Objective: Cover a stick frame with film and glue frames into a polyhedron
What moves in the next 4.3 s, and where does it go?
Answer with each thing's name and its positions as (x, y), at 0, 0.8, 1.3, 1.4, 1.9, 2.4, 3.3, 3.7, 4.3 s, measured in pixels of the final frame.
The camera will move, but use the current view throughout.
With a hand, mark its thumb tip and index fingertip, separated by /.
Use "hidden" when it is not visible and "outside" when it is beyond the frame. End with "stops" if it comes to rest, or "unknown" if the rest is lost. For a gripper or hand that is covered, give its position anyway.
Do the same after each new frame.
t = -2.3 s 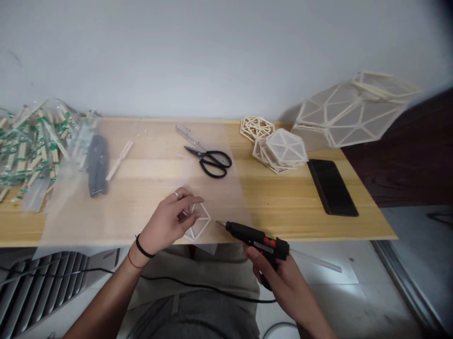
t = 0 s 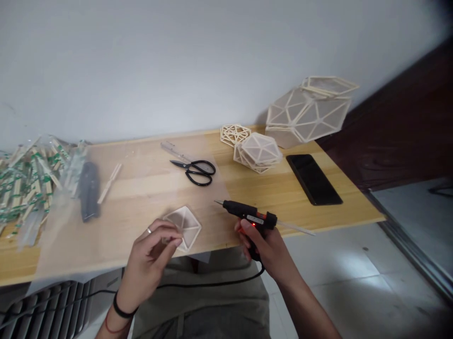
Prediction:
black hot glue gun: (251, 215) (245, 219) (243, 220) (243, 220) (243, 219) (194, 257) (229, 236) (228, 235) (217, 253)
small pentagonal stick frame: (182, 228) (173, 232) (165, 232) (165, 235) (161, 238) (161, 238) (161, 238) (161, 238) (164, 234)
left hand: (176, 239)/(183, 237) (166, 249)/(188, 215) (153, 252)/(162, 247) (153, 254)/(162, 252) (143, 248)/(149, 250) (143, 252)/(145, 256) (121, 236)/(120, 240) (160, 236)/(170, 234) (172, 231)/(172, 235)
right hand: (241, 219)/(236, 230) (233, 223)/(233, 234) (232, 224)/(231, 235) (231, 225)/(232, 236) (231, 225)/(231, 235) (186, 271)/(185, 270) (220, 239)/(213, 255) (217, 238)/(216, 253) (210, 259)/(207, 253)

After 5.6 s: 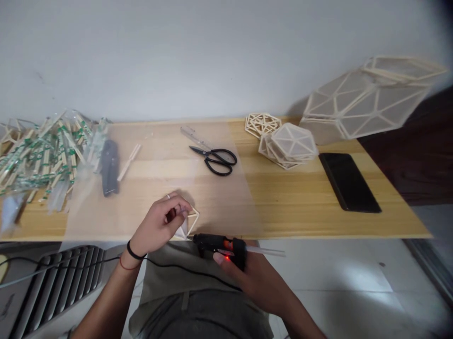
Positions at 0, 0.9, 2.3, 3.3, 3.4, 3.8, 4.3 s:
black hot glue gun: (222, 247) (226, 243) (230, 229) (240, 223) (241, 220) (241, 222) (247, 222)
left hand: (187, 211)/(192, 214) (188, 212)/(192, 214) (191, 212)/(192, 216) (190, 213)/(191, 217) (191, 217)/(193, 220) (188, 232)/(191, 238) (152, 253)/(157, 257)
right hand: (214, 252)/(210, 250) (217, 245)/(211, 242) (221, 231)/(213, 219) (229, 226)/(223, 226) (231, 225)/(227, 232) (231, 226)/(233, 236) (236, 224)/(236, 236)

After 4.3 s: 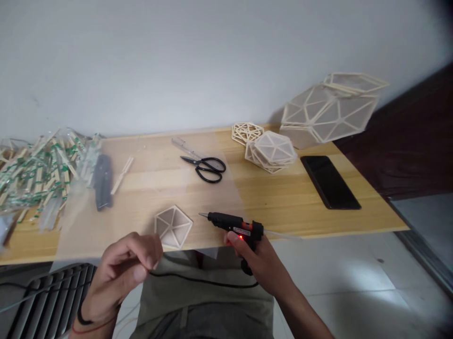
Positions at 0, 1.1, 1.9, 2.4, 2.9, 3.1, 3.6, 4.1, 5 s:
black hot glue gun: (238, 227) (229, 239) (242, 239) (243, 235) (245, 221) (241, 220) (237, 219) stops
left hand: (144, 264)/(149, 268) outside (199, 276)/(196, 281) (194, 267)/(195, 271) (145, 234)/(149, 240) (135, 228)/(135, 244) (150, 239)/(152, 242) (164, 245)/(156, 247) (167, 253)/(158, 256)
right hand: (227, 230)/(229, 242) (209, 257)/(212, 258) (210, 262)/(217, 252) (212, 251)/(222, 248) (221, 229)/(226, 230) (219, 228)/(223, 229) (216, 228)/(219, 228) stops

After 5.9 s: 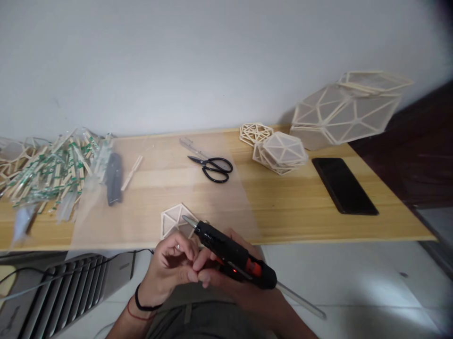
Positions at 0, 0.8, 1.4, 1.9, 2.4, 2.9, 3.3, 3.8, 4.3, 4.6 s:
black hot glue gun: (232, 256) (232, 263) (239, 256) (231, 263) (233, 258) (237, 260) (236, 262) (237, 261) (237, 253) (233, 245)
left hand: (196, 275)/(190, 259) (193, 262)/(190, 258) (198, 262)/(195, 257) (200, 272)/(193, 264) (194, 270)/(191, 264) (196, 271)/(192, 264) (200, 271)/(193, 265) (197, 263)/(191, 252) (190, 241)/(191, 260) (168, 227)/(173, 240)
right hand: (197, 276)/(202, 264) (195, 266)/(205, 258) (202, 262)/(201, 258) (198, 273)/(205, 267) (200, 271)/(207, 263) (198, 275)/(206, 261) (197, 267)/(204, 261) (199, 269)/(204, 258) (207, 256)/(212, 260) (209, 245)/(206, 245)

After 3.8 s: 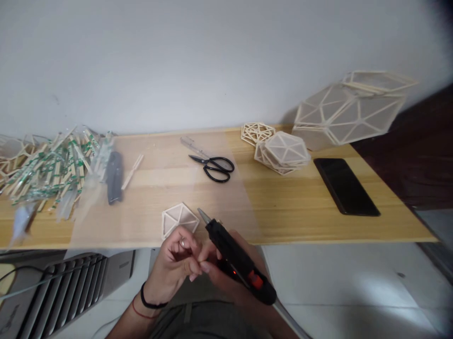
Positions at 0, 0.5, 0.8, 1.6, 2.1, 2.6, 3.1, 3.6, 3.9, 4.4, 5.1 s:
black hot glue gun: (239, 261) (239, 253) (234, 244) (229, 230) (241, 236) (236, 231) (241, 233) (246, 260) (251, 263) (243, 267) (237, 265)
small pentagonal stick frame: (180, 222) (180, 222) (180, 222) (184, 223) (190, 225) stops
left hand: (198, 263)/(193, 251) (192, 240)/(192, 260) (169, 226)/(173, 240) (175, 217)/(176, 222) (187, 214)/(189, 219) (197, 230)/(196, 237) (199, 229)/(196, 238) (198, 225)/(196, 234) (205, 227)/(207, 234) (201, 219)/(198, 230) (200, 217)/(196, 230)
right hand: (200, 268)/(205, 258) (209, 256)/(214, 259) (210, 245)/(207, 245) (214, 233)/(213, 229) (222, 239)/(220, 232) (218, 234)/(215, 227) (222, 230)/(219, 236) (227, 260)/(231, 265) (231, 263)/(239, 270) (224, 268)/(238, 278) (220, 266)/(230, 276)

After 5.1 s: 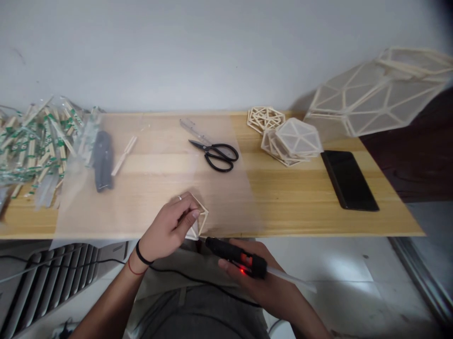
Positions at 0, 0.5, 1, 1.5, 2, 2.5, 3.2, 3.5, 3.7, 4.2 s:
black hot glue gun: (236, 257) (237, 252) (239, 247) (242, 240) (243, 235) (244, 232) (256, 227) (256, 221) (251, 216) (240, 213)
left hand: (200, 209)/(196, 222) (200, 209)/(196, 222) (202, 211)/(197, 223) (203, 211)/(198, 223) (203, 212)/(200, 222) (203, 214)/(201, 224) (194, 251)/(204, 252) (189, 258)/(199, 261) (173, 238)/(180, 237) (181, 232)/(186, 234)
right hand: (219, 259)/(228, 268) (221, 252)/(231, 265) (222, 245)/(218, 249) (226, 237)/(224, 246) (226, 232)/(231, 246) (227, 230)/(225, 236) (238, 223)/(236, 239) (241, 216)/(237, 232) (235, 213)/(229, 227) (223, 211)/(215, 219)

